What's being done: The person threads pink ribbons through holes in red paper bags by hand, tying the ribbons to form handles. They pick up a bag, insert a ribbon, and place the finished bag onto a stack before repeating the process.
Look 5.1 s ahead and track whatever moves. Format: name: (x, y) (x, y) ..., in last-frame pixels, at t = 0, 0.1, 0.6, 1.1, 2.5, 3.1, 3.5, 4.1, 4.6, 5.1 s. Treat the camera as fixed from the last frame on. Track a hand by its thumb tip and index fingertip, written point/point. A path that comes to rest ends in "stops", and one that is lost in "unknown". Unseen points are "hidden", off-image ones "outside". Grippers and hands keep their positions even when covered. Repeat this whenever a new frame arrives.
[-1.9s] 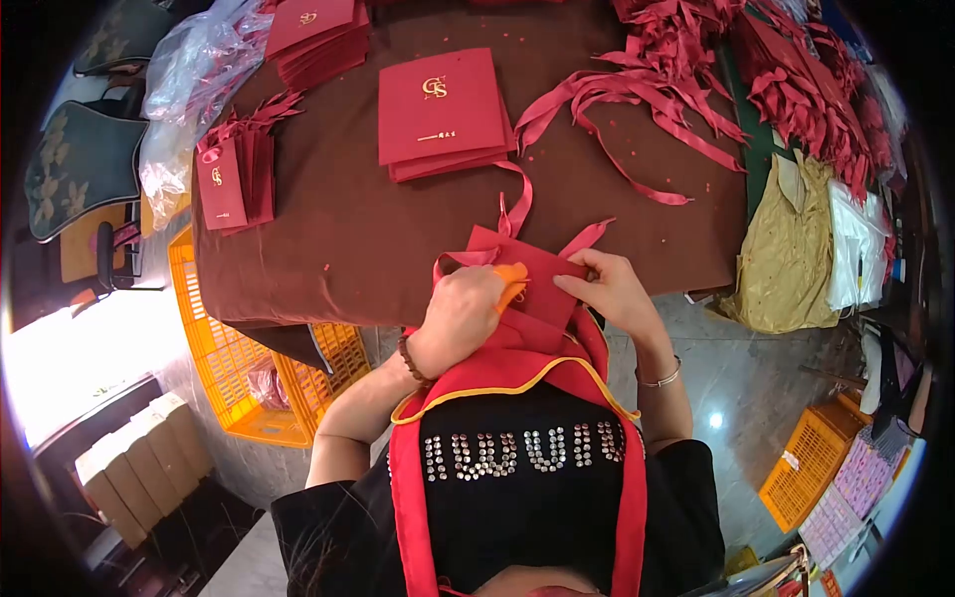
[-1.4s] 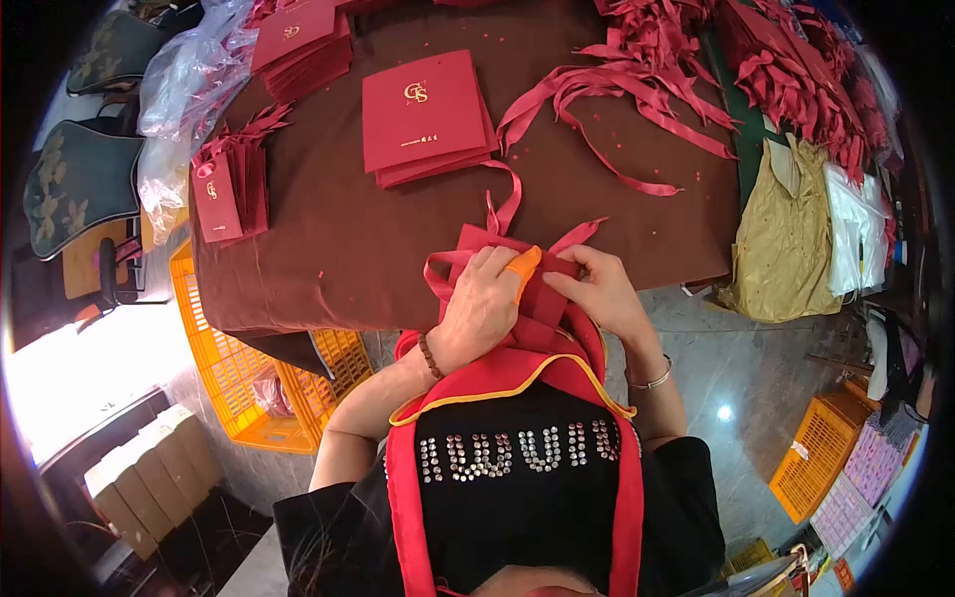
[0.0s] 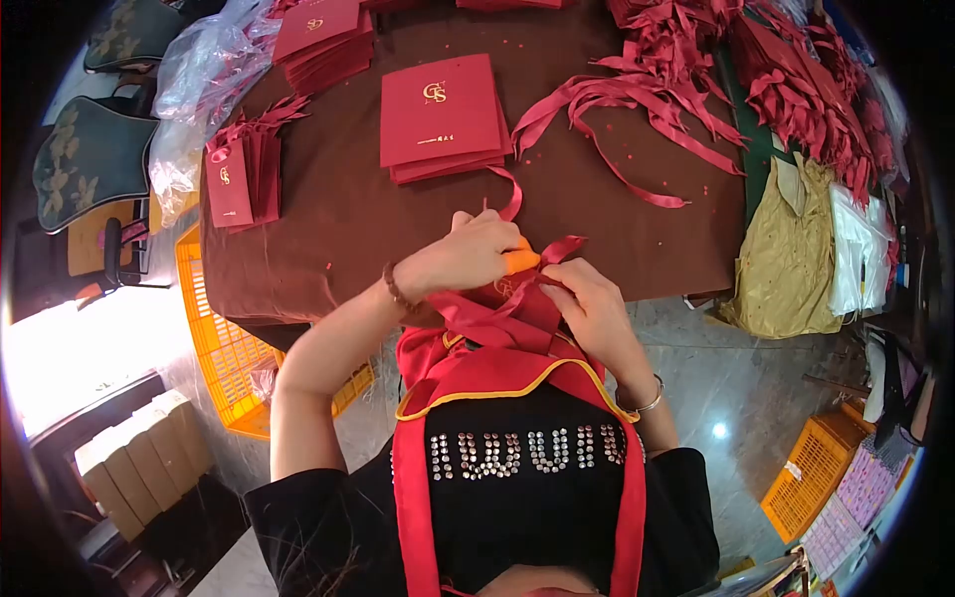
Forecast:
red paper bag with gold logo: (507, 303) (501, 305) (501, 311) (496, 302) (490, 271) (201, 197) (228, 170) (220, 172) stops
red paper bag with gold logo: (439, 109) (439, 109) (439, 109) (439, 109) (439, 109) (439, 109) (439, 109) (439, 109) (482, 153) (550, 298)
pink satin ribbon: (470, 312) (466, 314) (489, 310) (491, 308) (516, 236) (162, 139) (221, 130) (211, 124) (211, 124) hidden
pink satin ribbon: (612, 166) (612, 166) (612, 166) (612, 166) (612, 166) (612, 166) (612, 166) (612, 166) (612, 166) (590, 145)
left hand: (523, 265)/(516, 262) (525, 261)/(518, 262) (540, 237)/(535, 238) (484, 216)/(478, 199) (410, 156)/(421, 131) (182, 199)/(166, 171) (253, 166)/(238, 145) (405, 109)/(362, 82) (442, 159)/(414, 99) (670, 215)/(684, 193)
right hand: (550, 289)/(550, 273) (547, 291)/(547, 276) (545, 293)/(544, 277) (536, 294)/(539, 278) (538, 282)/(552, 230) (538, 249)/(539, 217) (535, 265)/(531, 239) (541, 258)/(536, 236) (583, 231)/(585, 200) (584, 281)/(592, 251)

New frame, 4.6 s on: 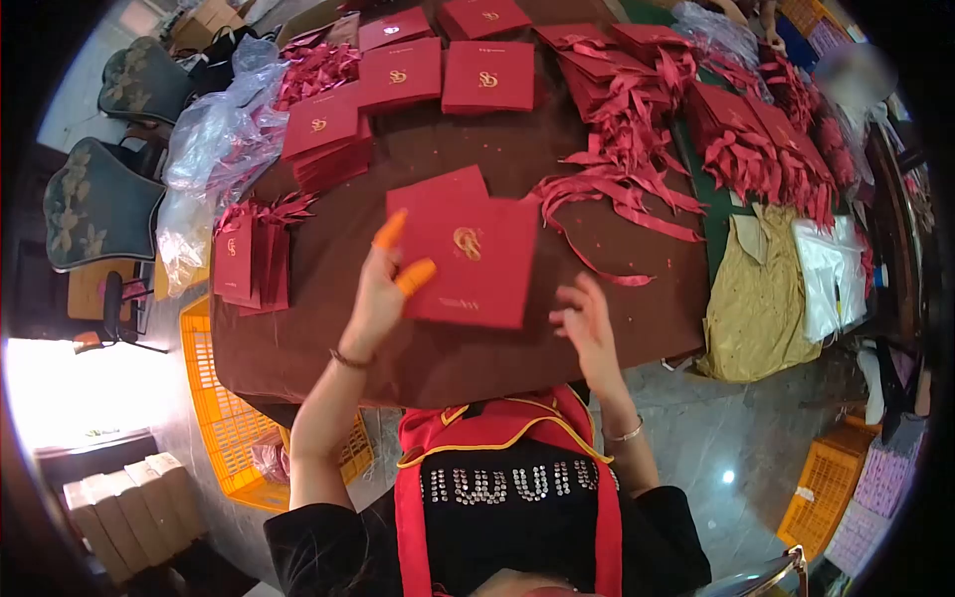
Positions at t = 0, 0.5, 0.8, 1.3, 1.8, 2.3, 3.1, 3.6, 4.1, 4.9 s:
red paper bag with gold logo: (469, 261) (534, 378) (534, 378) (514, 376) (525, 381) (521, 383) (517, 390) (503, 392) (504, 393) (523, 384)
pink satin ribbon: (582, 257) (563, 238) (506, 266) (396, 322) (393, 330) (396, 330) (407, 327) (464, 354) (487, 367) (434, 369)
left hand: (436, 268)/(411, 213) (636, 292)/(646, 271) (577, 234)/(582, 227) (487, 358)/(488, 350) (503, 358)/(500, 352) (508, 355)/(503, 353) (511, 352)/(512, 336) (503, 358)/(502, 356) (520, 320)/(513, 315) (373, 378)/(386, 345)
right hand: (557, 319)/(558, 292) (562, 361)/(568, 334) (568, 369)/(578, 346) (525, 360)/(533, 332) (529, 361)/(534, 337) (527, 363)/(530, 340) (525, 367)/(530, 348) (510, 381)/(515, 370) (507, 378)/(513, 368) (551, 381)/(570, 358)

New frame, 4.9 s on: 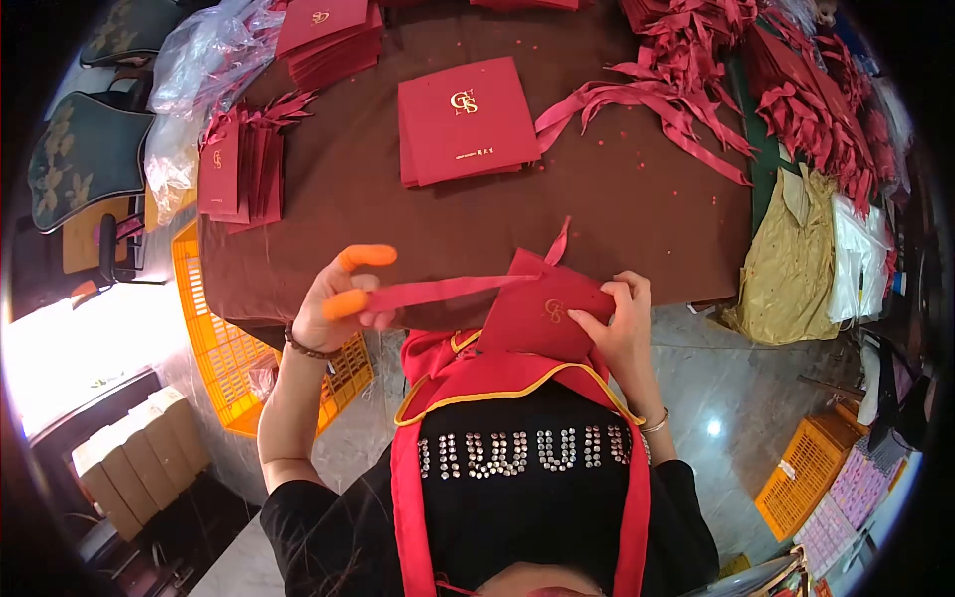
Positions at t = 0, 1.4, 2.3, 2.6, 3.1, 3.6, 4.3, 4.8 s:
red paper bag with gold logo: (546, 310) (576, 324) (564, 334) (556, 341) (536, 337) (540, 338) (537, 330) (536, 330)
pink satin ribbon: (448, 288) (497, 283) (547, 261) (559, 256) (521, 324) (548, 325) (556, 319) (558, 313)
left hand: (376, 300)/(393, 260) (567, 315)/(555, 314) (574, 322)/(561, 308) (565, 322)/(567, 297) (567, 307)/(562, 304) (578, 296)/(570, 293) (589, 253)/(581, 249) (604, 261)/(585, 262)
right hand: (579, 312)/(603, 288) (590, 320)/(596, 307) (590, 324)/(592, 313) (588, 327)/(588, 314) (588, 325)/(584, 310) (590, 320)/(588, 309) (586, 320)/(588, 313) (571, 329)/(587, 303)

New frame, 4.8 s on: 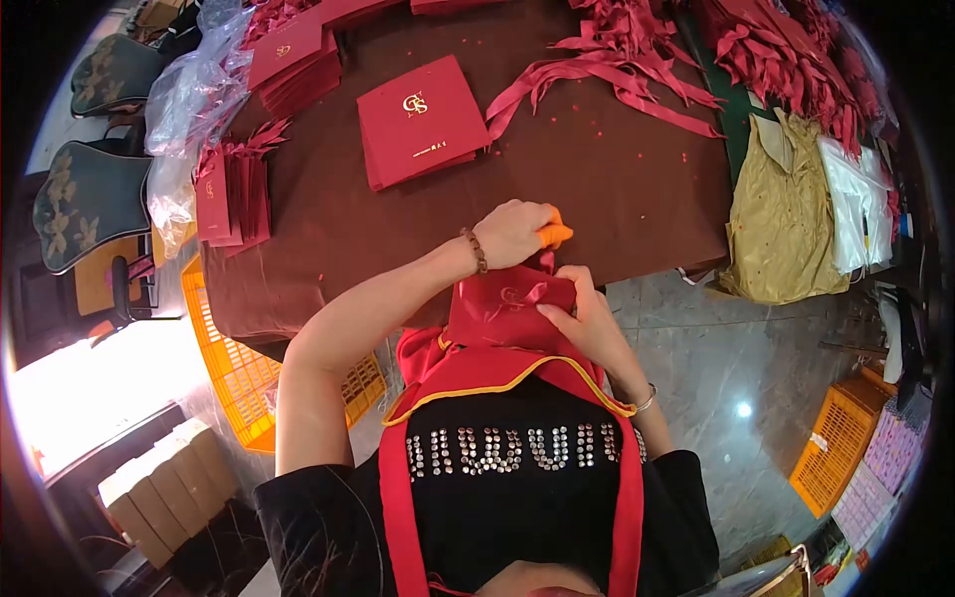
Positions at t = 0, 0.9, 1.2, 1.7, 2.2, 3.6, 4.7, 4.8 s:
red paper bag with gold logo: (509, 310) (498, 298) (494, 238) (531, 238) (525, 239) (510, 285) (513, 293) (509, 297)
pink satin ribbon: (530, 291) (514, 268) (550, 197) (564, 157) (563, 147) (559, 194) (560, 205) (558, 208)
pink satin ribbon: (515, 94) (515, 94) (515, 94) (515, 94) (554, 72) (373, 258) stops
left hand: (568, 232)/(552, 238) (537, 146)/(545, 152) (473, 204)/(494, 190) (513, 191)/(520, 169) (527, 99)/(539, 96) (480, 254)/(481, 240) (493, 267)/(487, 259) (491, 271)/(485, 263)
right hand: (544, 305)/(558, 277) (538, 303)/(551, 269) (554, 253)/(589, 205) (575, 239)/(588, 224) (585, 249)/(587, 231) (509, 248)/(514, 226) (513, 256)/(509, 240) (509, 260)/(503, 245)

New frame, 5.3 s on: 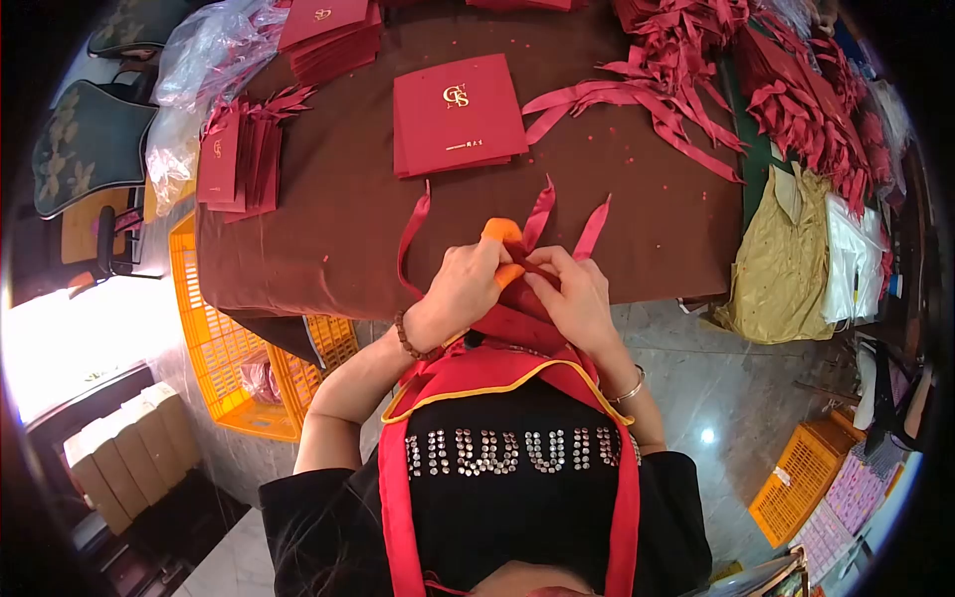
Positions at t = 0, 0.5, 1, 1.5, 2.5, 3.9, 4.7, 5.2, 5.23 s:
red paper bag with gold logo: (522, 310) (505, 311) (501, 315) (520, 292) (541, 309) (554, 321) (529, 297) (539, 324) (540, 325)
pink satin ribbon: (592, 230) (587, 235) (582, 238) (599, 229) (594, 245) (597, 262) (601, 269) stops
pink satin ribbon: (404, 251) (434, 287) (461, 291) (452, 274) (459, 282) (467, 289) (472, 290) (457, 262) (456, 264)
left hand: (518, 271)/(502, 261) (503, 263)/(504, 256) (526, 242)/(520, 242) (442, 189)/(431, 180) (539, 291)/(544, 277) (542, 306)/(545, 296) (548, 309)/(562, 295) (542, 308)/(550, 283) (542, 307)/(548, 283)
right hand: (530, 277)/(533, 257) (520, 286)/(522, 278) (518, 292)/(522, 283) (561, 280)/(572, 252) (569, 295)/(576, 281) (569, 304)/(575, 297) (571, 310)/(577, 302) stops

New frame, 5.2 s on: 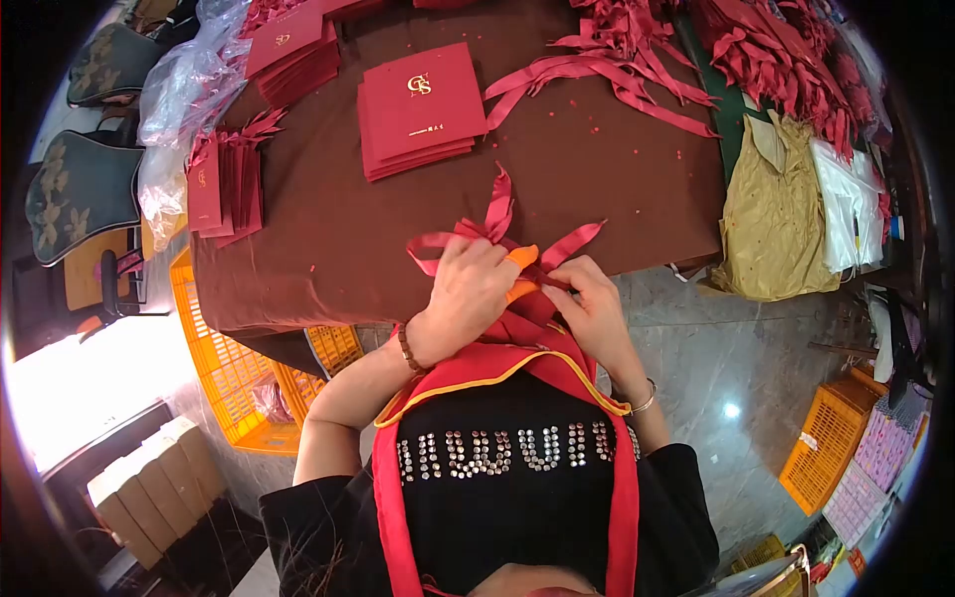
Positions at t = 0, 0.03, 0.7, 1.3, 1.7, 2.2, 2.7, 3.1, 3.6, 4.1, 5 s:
red paper bag with gold logo: (519, 303) (519, 303) (489, 310) (486, 303) (481, 297) (481, 300) (472, 301) (477, 288) (466, 254) (180, 184) (185, 198)
pink satin ribbon: (571, 242) (572, 242) (553, 244) (552, 237) (552, 234) (555, 231) (547, 230) (557, 226) (526, 171) (196, 123) hidden
pink satin ribbon: (424, 249) (423, 251) (451, 301) (467, 307) (478, 305) (487, 296) (485, 289) (493, 251) (528, 215) (192, 125) (177, 163)
left hand: (520, 286)/(524, 259) (520, 286)/(522, 260) (511, 269)/(506, 269) (518, 212)/(512, 209) (499, 212)/(505, 195) (521, 229)/(517, 224) (509, 224)/(498, 213) (471, 169)/(468, 105) (420, 281)/(423, 221) (173, 227)/(159, 201) (420, 135)/(379, 118)
right hand: (552, 289)/(553, 277) (551, 290)/(552, 278) (529, 294)/(527, 280) (530, 288)/(532, 279) (525, 285)/(529, 274) (521, 284)/(526, 270) (498, 303)/(533, 239) (506, 297)/(544, 232) (547, 222)/(565, 191) (487, 197)/(486, 173) (500, 147)/(501, 117)

